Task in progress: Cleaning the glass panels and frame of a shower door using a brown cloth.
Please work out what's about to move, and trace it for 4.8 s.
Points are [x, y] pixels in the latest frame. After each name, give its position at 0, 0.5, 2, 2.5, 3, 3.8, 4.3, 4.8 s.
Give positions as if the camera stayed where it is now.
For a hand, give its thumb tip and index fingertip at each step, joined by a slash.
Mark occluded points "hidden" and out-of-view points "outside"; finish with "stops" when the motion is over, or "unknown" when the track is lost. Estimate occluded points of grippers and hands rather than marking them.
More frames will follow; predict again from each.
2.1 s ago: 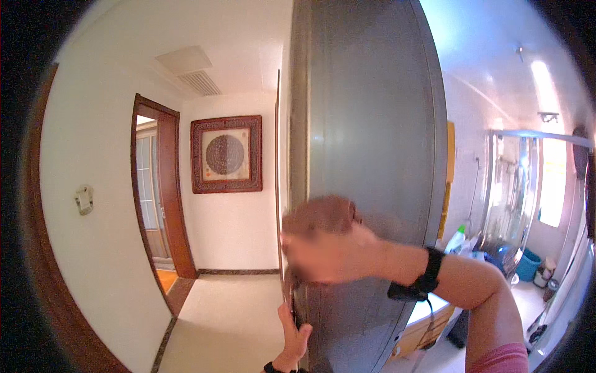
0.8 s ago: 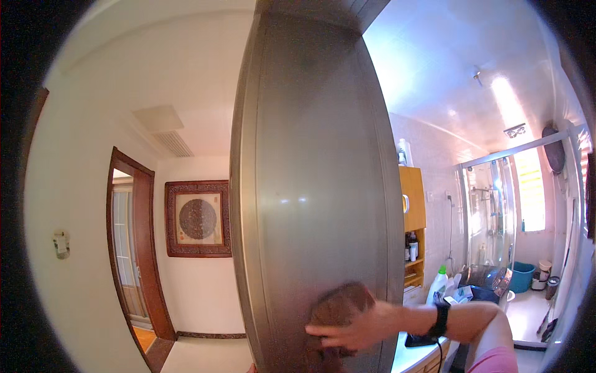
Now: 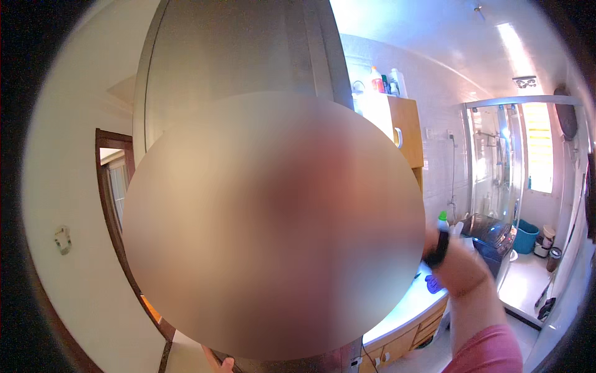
brown cleaning cloth: [278, 149] [326, 301] [272, 341] [254, 26] [308, 361] [352, 304] [334, 277] [281, 210]
left hand: [231, 357]/[207, 331] [228, 357]/[208, 329] [241, 348]/[216, 323] [235, 353]/[212, 327] [232, 357]/[208, 330] [217, 355]/[191, 339] [217, 353]/[198, 338] [208, 352]/[191, 336]
right hand: [308, 204]/[300, 158] [321, 324]/[309, 318] [266, 334]/[245, 335] [262, 16]/outside [307, 351]/[286, 359] [336, 326]/[331, 301] [328, 285]/[317, 272] [307, 204]/[295, 183]

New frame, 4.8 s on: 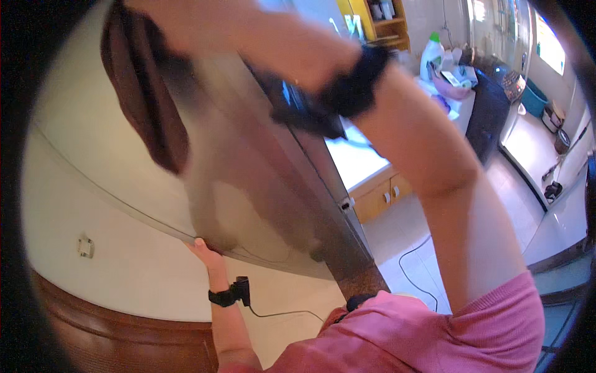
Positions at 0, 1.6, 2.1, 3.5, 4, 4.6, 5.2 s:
brown cleaning cloth: [147, 84] [299, 192] [371, 242] [299, 265] [260, 229] [208, 208] [224, 243]
left hand: [192, 241]/[182, 231] [226, 231]/[202, 210] [214, 232]/[190, 203] [212, 230]/[187, 199] [192, 214]/[188, 181] [164, 219]/[166, 190] [176, 216]/[182, 201]
right hand: [174, 59]/[151, 50] [274, 203]/[292, 185] [364, 232]/[360, 236] [290, 257]/[303, 249] [254, 246]/[264, 231] [193, 208]/[192, 188] [218, 233]/[229, 223]

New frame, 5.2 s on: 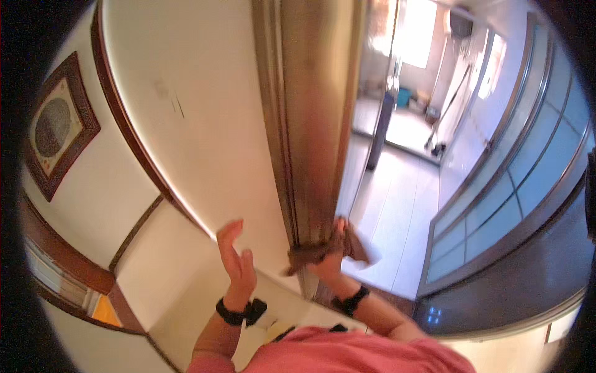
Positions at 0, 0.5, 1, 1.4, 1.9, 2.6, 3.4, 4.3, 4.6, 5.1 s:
brown cleaning cloth: [328, 248] hidden [332, 196] hidden outside [383, 48] outside [359, 223] [346, 243] [317, 247]
left hand: [246, 248]/[242, 224] [251, 233]/[250, 220] [248, 232]/[248, 223] [253, 227]/[254, 214] [260, 230]/[264, 222] [262, 246]/[264, 237] [264, 266]/[269, 257] [275, 255]/[284, 246] [283, 217]/[292, 198] [280, 197]/[282, 175]

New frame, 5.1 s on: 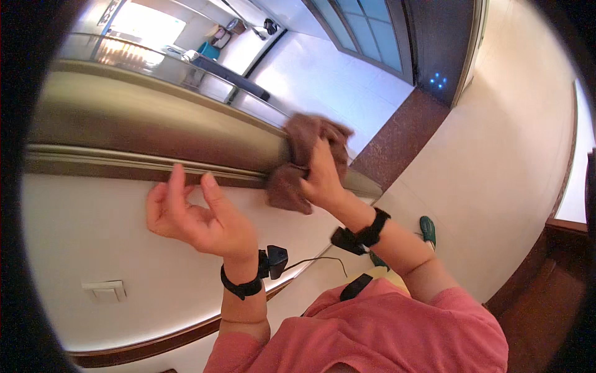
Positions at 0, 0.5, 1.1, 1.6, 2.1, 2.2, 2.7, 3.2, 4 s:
brown cleaning cloth: [305, 157] [265, 151] [157, 102] [226, 86] [260, 97] [259, 97] [245, 92] [298, 92] [238, 35]
left hand: [202, 175]/[171, 164] [147, 230]/[113, 228] [147, 220]/[115, 216] [172, 190]/[135, 188] [251, 148]/[233, 123] [251, 150]/[227, 127] [260, 157]/[230, 129] [285, 159]/[254, 133] [195, 157]/[169, 143]
right hand: [290, 173]/[299, 130] [233, 159]/[243, 119] [130, 131]/[136, 96] [195, 111]/[196, 79] [227, 109]/[233, 58] [224, 105]/[235, 57] [216, 102]/[219, 52] [279, 81]/[279, 57] [217, 35]/[201, 12]

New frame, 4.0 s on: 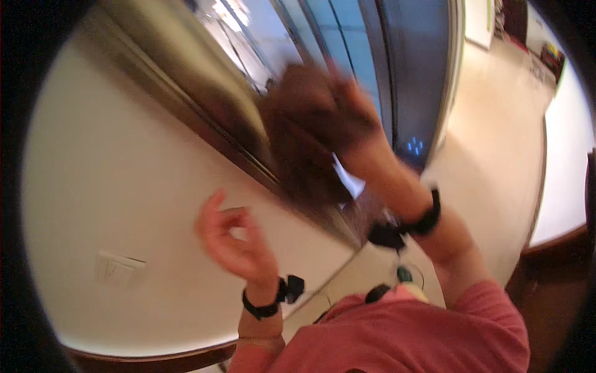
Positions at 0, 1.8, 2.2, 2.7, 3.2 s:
brown cleaning cloth: [312, 126] [276, 185] [329, 240] [297, 222] [301, 236]
left hand: [246, 215]/[218, 197] [291, 201]/[268, 178] [265, 187]/[237, 164] [265, 185]/[240, 164] [241, 178]/[198, 153]
right hand: [297, 121]/[281, 91] [273, 208]/[271, 195] [312, 241]/[315, 229] [296, 241]/[300, 216] [286, 247]/[290, 228]

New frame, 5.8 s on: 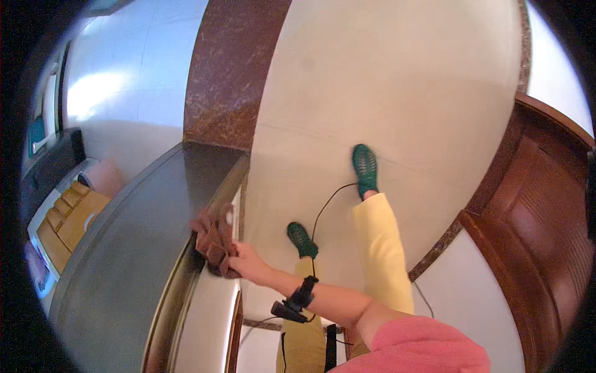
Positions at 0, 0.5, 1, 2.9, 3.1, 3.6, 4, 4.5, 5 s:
brown cleaning cloth: [216, 241] [349, 218] [376, 205] [426, 119] [433, 107] [419, 120] [415, 131] [416, 132] [422, 118]
right hand: [227, 259]/[218, 248] [350, 221]/[346, 213] [384, 212]/[378, 203] [437, 117]/[431, 115] [446, 108]/[439, 108] [432, 117]/[426, 116] [427, 124]/[421, 123] [424, 119]/[416, 118] [426, 108]/[414, 114]

